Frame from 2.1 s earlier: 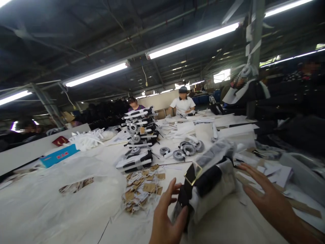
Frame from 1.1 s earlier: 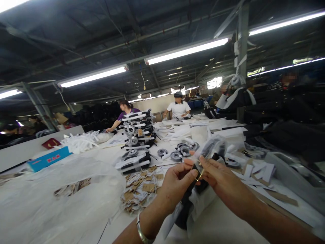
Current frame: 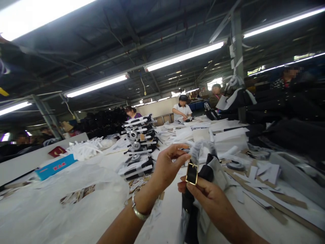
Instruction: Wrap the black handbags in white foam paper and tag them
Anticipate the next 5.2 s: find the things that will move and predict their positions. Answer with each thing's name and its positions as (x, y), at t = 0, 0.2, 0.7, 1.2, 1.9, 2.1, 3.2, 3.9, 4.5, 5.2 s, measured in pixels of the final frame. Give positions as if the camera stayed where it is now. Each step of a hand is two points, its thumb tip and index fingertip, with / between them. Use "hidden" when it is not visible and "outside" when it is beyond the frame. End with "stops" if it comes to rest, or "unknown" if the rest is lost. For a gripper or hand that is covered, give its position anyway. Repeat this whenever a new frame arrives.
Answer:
black handbag in white foam paper: (201, 193) (202, 192) (206, 192) (206, 192) (207, 196) (210, 186) (201, 195) (201, 193) (213, 194) (202, 195)
coiled strap in plastic wrap: (235, 166) (235, 166) (235, 166) (235, 166) (235, 166) (232, 166) (216, 164) (210, 165) (196, 155) (202, 154)
left hand: (192, 155)/(190, 151) (191, 157)/(193, 154) (195, 171)/(193, 159) (194, 184)/(195, 183) (198, 160)/(200, 175) (189, 153)/(187, 163) (216, 178)/(215, 169) (194, 155)/(197, 163) (205, 153)/(192, 153) (206, 166)/(198, 161)
right hand: (187, 181)/(179, 181) (190, 180)/(182, 181) (193, 181)/(183, 183) (189, 196)/(182, 188) (208, 190)/(199, 184) (232, 165)/(228, 164) (221, 154)/(222, 159) (210, 170)/(207, 175) (199, 162)/(192, 166) unknown

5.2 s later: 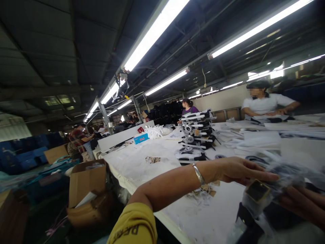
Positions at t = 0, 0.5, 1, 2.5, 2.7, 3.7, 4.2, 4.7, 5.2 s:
black handbag in white foam paper: (272, 213) (285, 220) (266, 205) (258, 201) (259, 198) (260, 197) (261, 203) (258, 201) (261, 203)
coiled strap in plastic wrap: (287, 176) (282, 179) (271, 163) (262, 166) (262, 166) (269, 169) (271, 169) (272, 168) (269, 167)
brown and white paper strip: hidden hidden hidden hidden outside (287, 186) (291, 198) (283, 190) (277, 183)
left hand: (287, 189)/(274, 180) (271, 171)/(261, 172) (259, 160)/(246, 156) (252, 169)/(244, 165) (253, 169)/(243, 165) (264, 174)/(253, 169) (264, 179)/(255, 171) (263, 178)/(248, 162) (264, 174)/(259, 170)

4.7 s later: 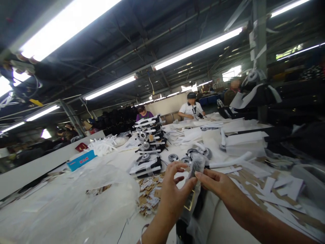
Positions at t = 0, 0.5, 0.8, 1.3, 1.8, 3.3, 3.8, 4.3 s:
black handbag in white foam paper: (194, 207) (196, 207) (196, 206) (198, 205) (200, 204) hidden hidden (205, 198)
brown and white paper strip: (206, 186) (202, 180) (201, 182) (194, 178) (194, 178) hidden hidden (191, 180)
left hand: (195, 178)/(185, 165) (194, 176)/(191, 171) (191, 176)/(189, 174) (194, 180)/(191, 175) (191, 182)/(193, 176) unknown
right hand: (195, 173)/(189, 174) (204, 167)/(193, 173) (207, 175)/(199, 175) (196, 177)/(190, 172) (192, 178)/(191, 181) outside outside outside

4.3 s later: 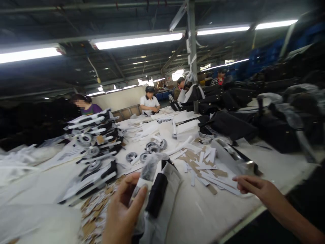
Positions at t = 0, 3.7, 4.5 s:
black handbag in white foam paper: (158, 200) (153, 222) (152, 210)
coiled strap in plastic wrap: (149, 171) (152, 179) (148, 186)
brown and white paper strip: (143, 186) (143, 194) (143, 178)
left hand: (146, 184)/(141, 176) (149, 197)/(148, 190) (117, 228)/(125, 197)

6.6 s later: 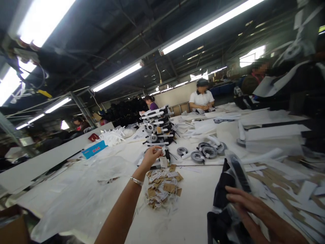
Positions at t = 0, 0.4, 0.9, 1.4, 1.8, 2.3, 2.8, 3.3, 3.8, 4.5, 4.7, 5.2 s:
black handbag in white foam paper: (230, 203) (250, 227) (250, 227) (250, 227) (250, 227) (250, 227) (250, 227) (250, 227) (238, 224) (233, 218) (231, 214) (234, 214)
paper hang tags on string: (164, 159) (191, 174) (215, 186) (227, 191) (234, 200) (237, 203) (245, 206) (276, 225) outside (247, 224) (241, 220) (247, 226)
left hand: (163, 148)/(163, 148) (181, 146)/(182, 145) (208, 156)/(206, 151) (218, 155)/(219, 154) (227, 158)/(227, 158) (236, 164)/(238, 164) (247, 168)/(245, 167) (276, 179)/(278, 177) (229, 196)/(228, 200) (238, 206)/(232, 179) (231, 198)/(229, 186) (203, 189)/(206, 182)
right hand: (235, 213)/(229, 197) (198, 177)/(196, 160) (223, 190)/(214, 182) (238, 191)/(228, 174) (264, 203)/(228, 179) (243, 199)/(234, 175) (251, 207)/(232, 188) (282, 224)/(244, 183) outside (236, 200)/(228, 207) (235, 203)/(226, 207) (247, 229)/(241, 225)

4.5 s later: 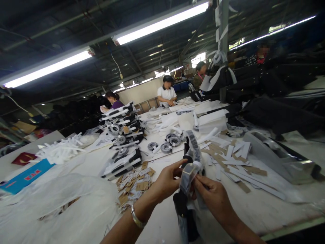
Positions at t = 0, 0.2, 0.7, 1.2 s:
paper hang tags on string: (200, 192) (196, 190) (199, 194) (200, 182)
left hand: (193, 180)/(189, 160) (188, 176)/(187, 167) (166, 178)/(169, 170) (188, 183)/(184, 167)
right hand: (191, 177)/(187, 184) (191, 179)/(186, 185) (200, 195)/(197, 194) (200, 183)/(197, 175)

